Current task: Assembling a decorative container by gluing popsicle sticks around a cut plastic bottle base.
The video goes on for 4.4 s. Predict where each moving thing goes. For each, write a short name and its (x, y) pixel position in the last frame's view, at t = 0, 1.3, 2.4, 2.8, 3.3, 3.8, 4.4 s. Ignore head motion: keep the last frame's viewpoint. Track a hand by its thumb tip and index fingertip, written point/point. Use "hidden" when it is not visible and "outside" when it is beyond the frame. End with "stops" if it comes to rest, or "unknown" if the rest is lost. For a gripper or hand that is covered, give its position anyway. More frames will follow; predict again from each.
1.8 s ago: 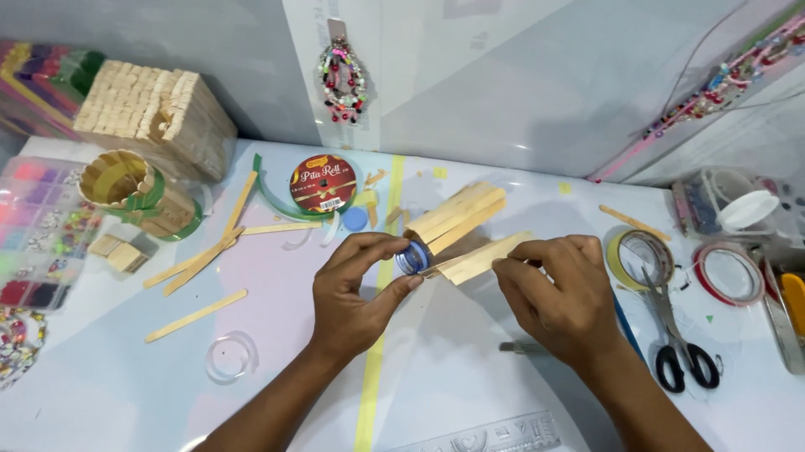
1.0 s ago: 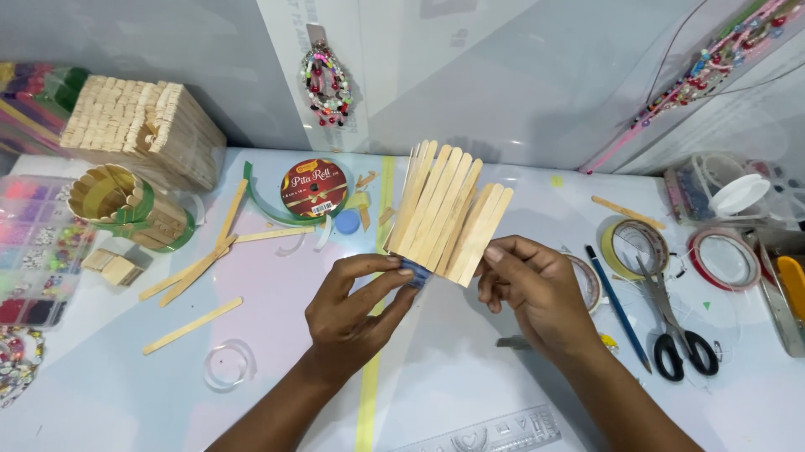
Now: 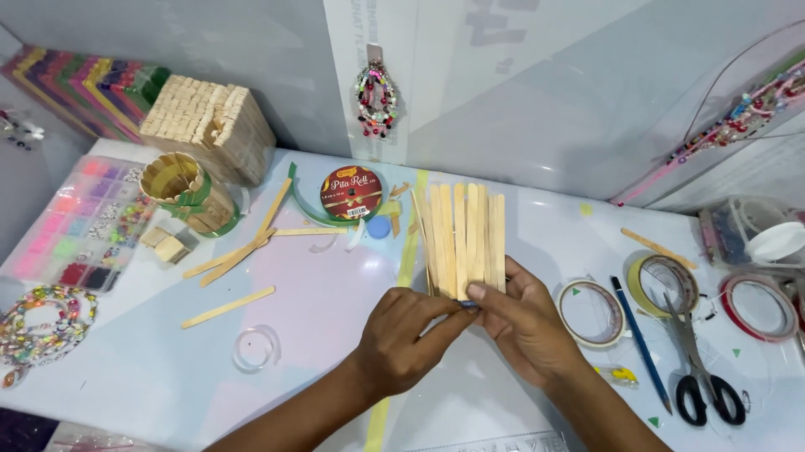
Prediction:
cut plastic bottle with taped popsicle sticks: (462, 244) (440, 349) stops
yellow utility knife: (608, 373) (608, 373) (516, 330) (508, 328) (506, 331) (511, 337) (561, 359)
left hand: (456, 316)/(470, 308) (452, 315)/(451, 321) (451, 307)/(447, 315) stops
right hand: (473, 287)/(469, 251) (469, 394)/(458, 307) (505, 349)/(516, 341) (498, 345)/(508, 339) (501, 346)/(509, 339) (505, 353)/(513, 345) (560, 373)/(561, 356)

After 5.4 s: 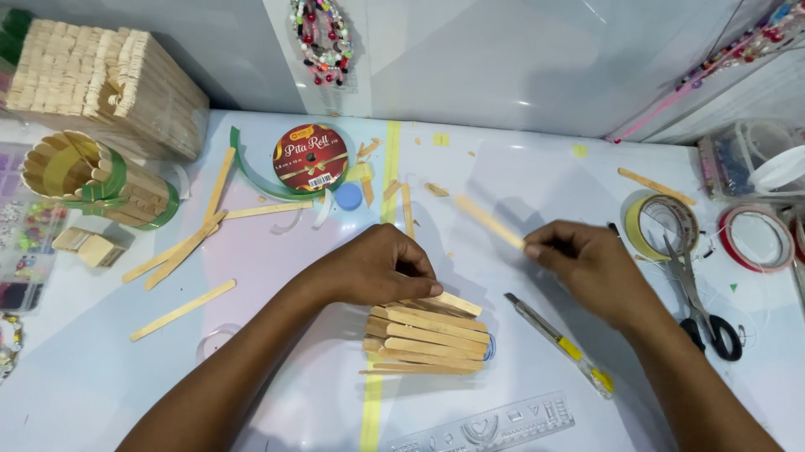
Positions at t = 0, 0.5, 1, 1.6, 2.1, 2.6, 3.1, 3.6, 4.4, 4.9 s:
cut plastic bottle with taped popsicle sticks: (425, 335) (426, 334) (426, 334) (428, 276) (452, 215) (431, 223) (434, 225) (439, 232) (421, 220) (418, 222)
single wooden popsicle stick: (488, 222) (516, 184) stops
left hand: (431, 287)/(433, 292) (432, 288)/(433, 291) (440, 289)/(434, 295) (417, 205)/(429, 182) (440, 243)/(448, 206) (431, 249)/(441, 223) (439, 253)/(440, 217) (459, 263)/(431, 217) (447, 242)/(407, 216) (440, 251)/(404, 220)
right hand: (534, 251)/(525, 247) (518, 234)/(509, 228) (491, 370)/(476, 335) (483, 331)/(492, 304) (469, 293)/(502, 278) (434, 303)/(471, 296) (483, 278)/(484, 266) (487, 264)/(491, 247) (458, 278)/(464, 264) (443, 289)/(458, 276)

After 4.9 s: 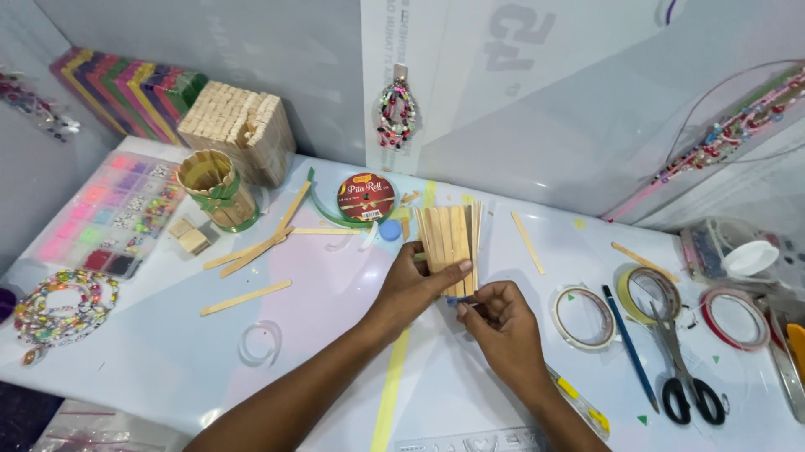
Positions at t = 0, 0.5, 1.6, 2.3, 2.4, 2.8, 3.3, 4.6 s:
cut plastic bottle with taped popsicle sticks: (450, 249) (463, 248) (464, 246) (490, 265) (490, 265) (481, 268) (470, 272) (473, 268)
left hand: (469, 263)/(439, 247) (452, 245)/(439, 243) (469, 269)/(455, 230) (487, 292)/(460, 238) (486, 290)/(460, 238) (494, 294)/(465, 238) (489, 291)/(458, 242) (444, 257)/(466, 247)
right hand: (462, 309)/(476, 300) (468, 306)/(486, 300) (479, 299)/(494, 293) (512, 281)/(511, 288) (514, 281)/(510, 289) (511, 290)/(505, 295) (500, 293)/(495, 300) (527, 279)/(525, 287)

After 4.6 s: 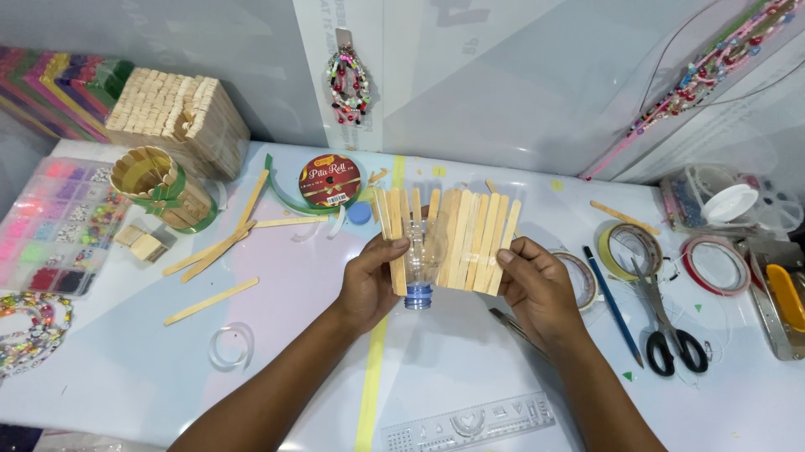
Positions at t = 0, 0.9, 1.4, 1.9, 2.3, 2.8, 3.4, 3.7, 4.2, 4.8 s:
cut plastic bottle with taped popsicle sticks: (443, 245) (450, 246) (450, 245) (449, 245) (447, 248) (453, 243) (456, 241) (461, 243) (465, 234) (466, 234)
left hand: (407, 238)/(432, 224) (434, 259)/(441, 230) (434, 261)/(437, 225) (428, 263)/(437, 230) (432, 272)/(440, 235) (427, 252)/(436, 228) (428, 255)/(428, 223) (440, 275)/(429, 234) (429, 259)/(420, 206) (410, 252)/(414, 202)
right hand: (500, 251)/(500, 258) (510, 256)/(507, 260) (528, 249)/(524, 255) (529, 244)/(526, 251) (515, 244)/(512, 253) (525, 244)/(523, 250) (539, 252)/(535, 254) (544, 258)/(543, 260) (544, 238)/(543, 243) (546, 238)/(547, 241)

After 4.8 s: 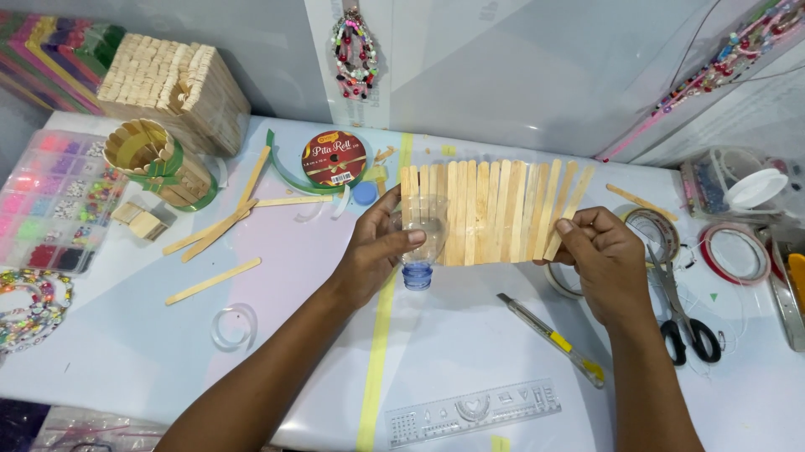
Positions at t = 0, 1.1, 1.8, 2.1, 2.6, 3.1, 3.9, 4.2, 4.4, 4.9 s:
cut plastic bottle with taped popsicle sticks: (478, 217) (479, 218) (482, 218) (477, 217) (478, 215) (478, 211) (465, 219) (464, 224) (459, 227) (447, 234)
left hand: (419, 235)/(423, 183) (398, 235)/(426, 184) (417, 221)/(396, 190) (407, 217)/(420, 195) (392, 212)/(403, 188) (409, 214)/(412, 185) (419, 213)/(402, 186) (422, 215)/(400, 189) (425, 214)/(397, 188) (430, 215)/(394, 183)
right hand: (562, 223)/(562, 226) (565, 217)/(564, 221) (575, 227)/(577, 227) (568, 225)/(570, 224) (570, 223)/(575, 221) (580, 225)/(583, 227) (562, 244)/(565, 249) (553, 255)/(558, 253) (542, 261)/(546, 258) (517, 274)/(520, 270)

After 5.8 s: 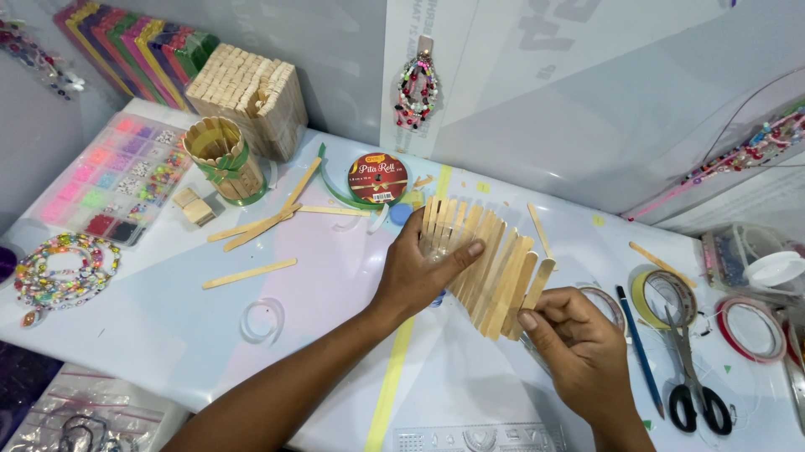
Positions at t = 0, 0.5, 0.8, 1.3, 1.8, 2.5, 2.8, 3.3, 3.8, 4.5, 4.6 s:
left hand: (481, 242)/(455, 218) (478, 241)/(456, 214) (468, 232)/(454, 208) (444, 239)/(453, 217) (458, 266)/(463, 224) (491, 292)/(485, 243) (493, 288)/(488, 243) (495, 283)/(487, 245) (485, 273)/(493, 233) (493, 276)/(483, 245) (499, 281)/(487, 250)
right hand: (526, 318)/(524, 313) (520, 321)/(521, 318) (516, 321)/(516, 318) (531, 315)/(528, 310) (545, 317)/(545, 309) (529, 321)/(532, 313) (529, 323)/(531, 312) (516, 325)/(515, 320) (517, 320)/(519, 321) (522, 313)/(523, 311) (516, 314)/(518, 310)

